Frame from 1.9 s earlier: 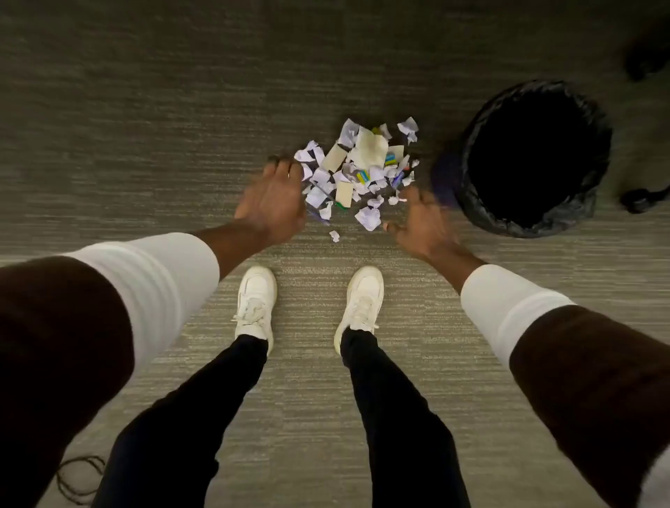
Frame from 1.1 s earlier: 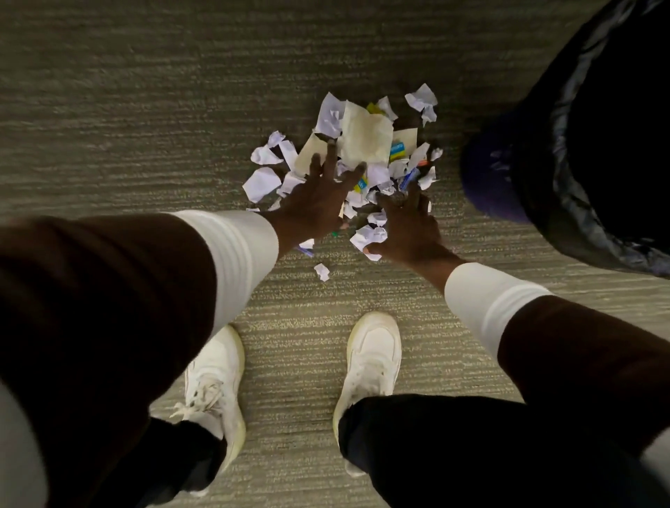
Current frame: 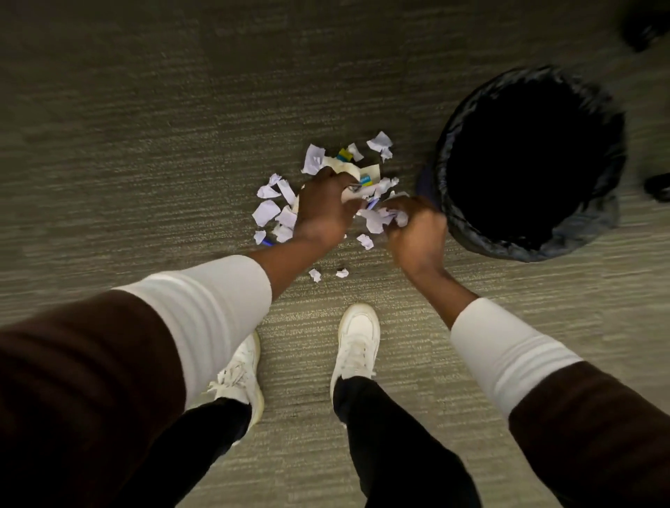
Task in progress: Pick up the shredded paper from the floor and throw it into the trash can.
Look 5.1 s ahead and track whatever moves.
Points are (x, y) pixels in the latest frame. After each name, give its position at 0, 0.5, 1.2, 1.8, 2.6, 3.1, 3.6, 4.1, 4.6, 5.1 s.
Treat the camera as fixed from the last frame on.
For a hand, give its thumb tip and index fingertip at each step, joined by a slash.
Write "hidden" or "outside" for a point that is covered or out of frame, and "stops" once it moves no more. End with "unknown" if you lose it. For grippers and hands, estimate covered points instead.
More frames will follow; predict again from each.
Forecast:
large cream paper scrap: (341, 168) (341, 168) (341, 168) (341, 168) (334, 197) (379, 162) (512, 174) (467, 173) stops
shredded white paper scraps: (377, 213) (535, 182) (306, 186) (306, 186) (333, 204) (384, 174) (518, 184) (319, 203) stops
left hand: (361, 201)/(354, 183) (533, 172)/(485, 146) (342, 206)/(333, 209) (337, 214)/(323, 163) (321, 197)/(318, 188) (372, 172)/(364, 165) (500, 194)/(495, 149) (459, 183)/(476, 145) (317, 221)/(303, 200) (311, 227)/(313, 190)
right hand: (398, 222)/(388, 203) (526, 194)/(544, 181) (407, 219)/(395, 209) (362, 225)/(371, 184) (370, 206)/(366, 201) (399, 191)/(392, 180) (530, 193)/(539, 186) (528, 178)/(516, 161) (358, 227)/(355, 203) (334, 233)/(328, 192)

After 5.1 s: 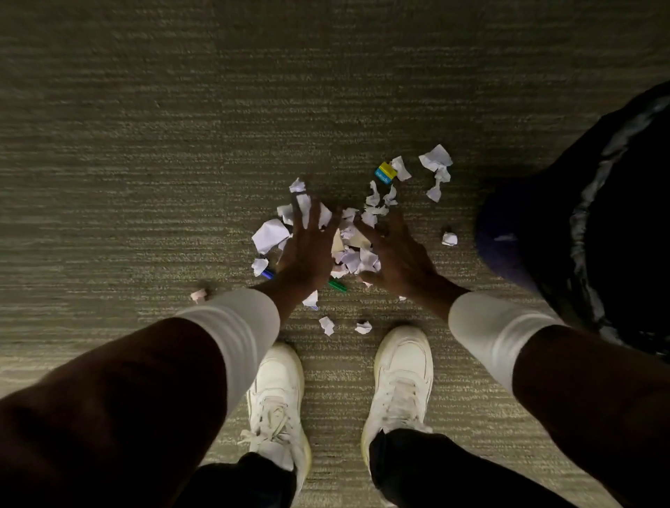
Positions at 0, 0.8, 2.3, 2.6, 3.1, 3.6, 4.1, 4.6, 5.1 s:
yellow and blue striped eraser: (385, 172) (385, 172) (385, 172) (385, 172) (385, 172) (375, 203) (374, 225) stops
shredded white paper scraps: (343, 241) (383, 258) (320, 242) (320, 242) (320, 242) (376, 216) (381, 258) (550, 272) outside
left hand: (329, 261)/(337, 212) (339, 257)/(346, 248) (573, 256)/(579, 256) (371, 262)/(371, 264) (360, 244)/(363, 207) (361, 235)/(370, 226) (346, 263)/(350, 259) (536, 282)/(525, 271) outside
right hand: (360, 276)/(358, 219) (405, 276)/(403, 265) outside (461, 284)/(467, 264) (400, 220)/(397, 163) (396, 207)/(384, 186) (410, 254)/(407, 259) (598, 290)/(592, 266) outside

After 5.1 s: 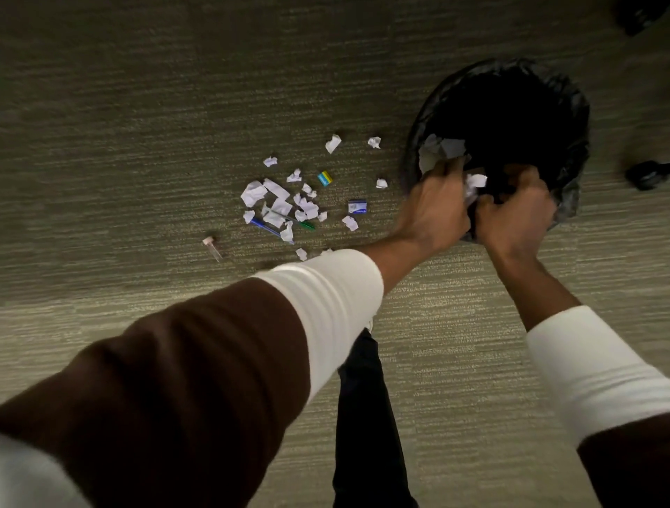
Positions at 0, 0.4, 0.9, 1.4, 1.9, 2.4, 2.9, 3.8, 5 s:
yellow and blue striped eraser: (325, 178) (325, 178) (325, 178) (325, 186) (319, 191) hidden hidden hidden hidden
blue and white eraser: (357, 207) (357, 207) (357, 207) (355, 210) (364, 211) (378, 213) (470, 212) hidden hidden
shredded white paper scraps: (475, 183) (277, 198) (277, 198) (277, 198) (277, 198) (364, 203) (479, 181) (258, 197) (296, 215)
left hand: (455, 208)/(457, 167) (346, 226)/(342, 211) (314, 224)/(318, 182) (311, 199)/(327, 186) (311, 197)/(319, 200) (346, 203)/(358, 194) (453, 184)/(460, 173) (307, 214)/(315, 214) (281, 192)/(291, 178)
right hand: (488, 195)/(501, 177) (366, 234)/(371, 221) (342, 226)/(361, 183) (352, 222)/(347, 206) (356, 219)/(351, 217) (373, 213)/(369, 200) (490, 182)/(496, 177) (354, 225)/(349, 215) (323, 223)/(320, 218)

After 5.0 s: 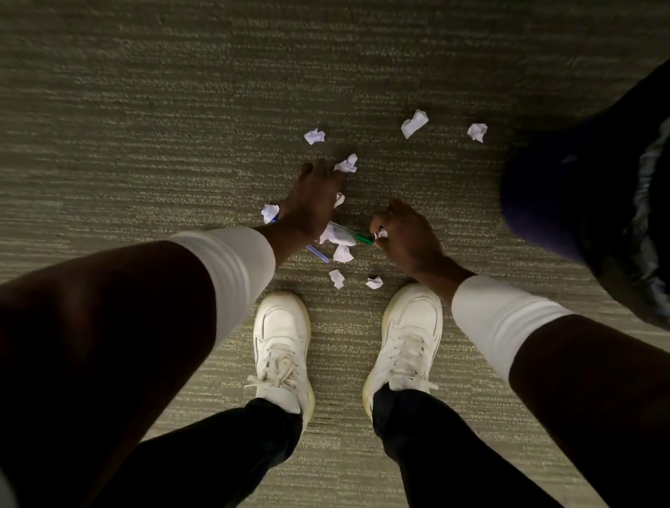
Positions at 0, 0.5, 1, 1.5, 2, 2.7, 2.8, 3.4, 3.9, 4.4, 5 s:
shredded white paper scraps: (337, 220) (324, 196) (478, 275) outside (367, 182) (367, 182) (367, 182) (347, 147) (327, 146) (307, 149) (530, 226)
left hand: (327, 184)/(344, 165) (299, 188)/(311, 181) (503, 264)/(526, 252) outside outside (368, 196)/(345, 155) (367, 199)/(356, 153) (342, 146)/(339, 136) (327, 141)/(328, 136) (300, 149)/(301, 144) (510, 195)/(482, 194)
right hand: (380, 241)/(377, 231) (408, 272)/(408, 256) (569, 344)/(566, 304) outside outside (421, 174)/(463, 134) (416, 155)/(456, 122) unknown

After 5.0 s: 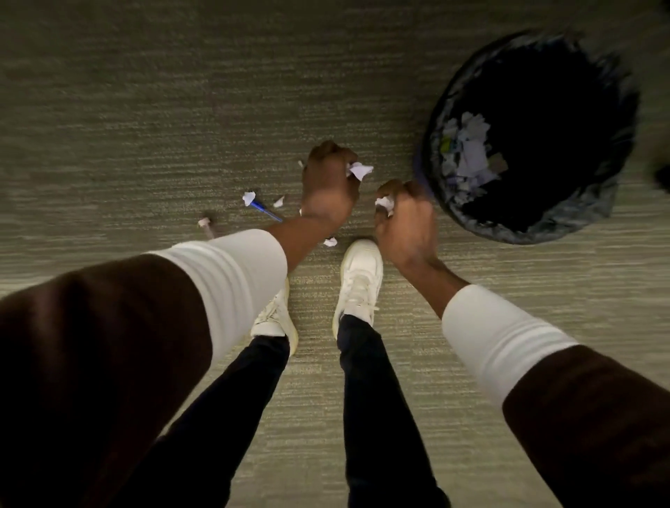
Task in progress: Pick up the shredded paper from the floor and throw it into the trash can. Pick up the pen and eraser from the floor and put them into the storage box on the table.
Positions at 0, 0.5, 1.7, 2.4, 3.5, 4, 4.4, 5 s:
shredded white paper scraps: (366, 180) (516, 173) (299, 219) hidden (420, 227) (520, 167) (480, 133) hidden
left hand: (364, 166)/(356, 167) (497, 186)/(494, 154) (282, 209)/(247, 191) (262, 205)/(273, 189) (377, 219)/(392, 210) (510, 157)/(488, 147) (407, 197)/(411, 202) (233, 225)/(227, 225)
right hand: (385, 211)/(382, 195) (520, 192)/(547, 164) (298, 258)/(304, 212) (317, 238)/(310, 221) (410, 233)/(413, 218) (531, 161)/(542, 155) (458, 195)/(449, 185) (295, 231)/(292, 228)

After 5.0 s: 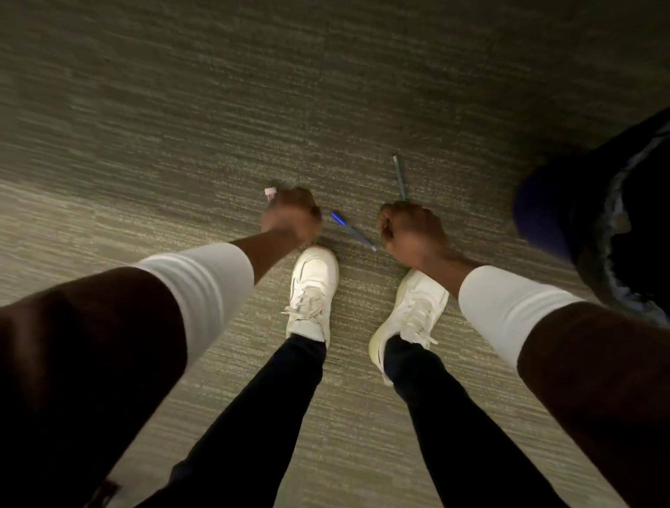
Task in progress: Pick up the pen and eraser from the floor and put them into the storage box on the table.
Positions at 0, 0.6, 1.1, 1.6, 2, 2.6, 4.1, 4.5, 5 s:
blue pen: (354, 230) (345, 222) (382, 217) (396, 203) (401, 205) (400, 206) hidden hidden hidden
green pen: (401, 183) (401, 183) (401, 183) (404, 193) (408, 209) (396, 210) hidden hidden hidden
pink-capped eraser stick: (271, 195) (274, 192) (315, 193) (315, 194) (316, 204) (321, 196) hidden hidden hidden
left hand: (316, 206)/(305, 204) (291, 197)/(269, 192) (326, 197)/(310, 194) (327, 199)/(316, 193) (328, 211)/(314, 210) (337, 204)/(318, 200) unknown
right hand: (386, 234)/(382, 230) (351, 229)/(354, 216) (397, 212)/(389, 208) (402, 195)/(396, 192) (412, 192)/(402, 185) (389, 207)/(398, 207) unknown

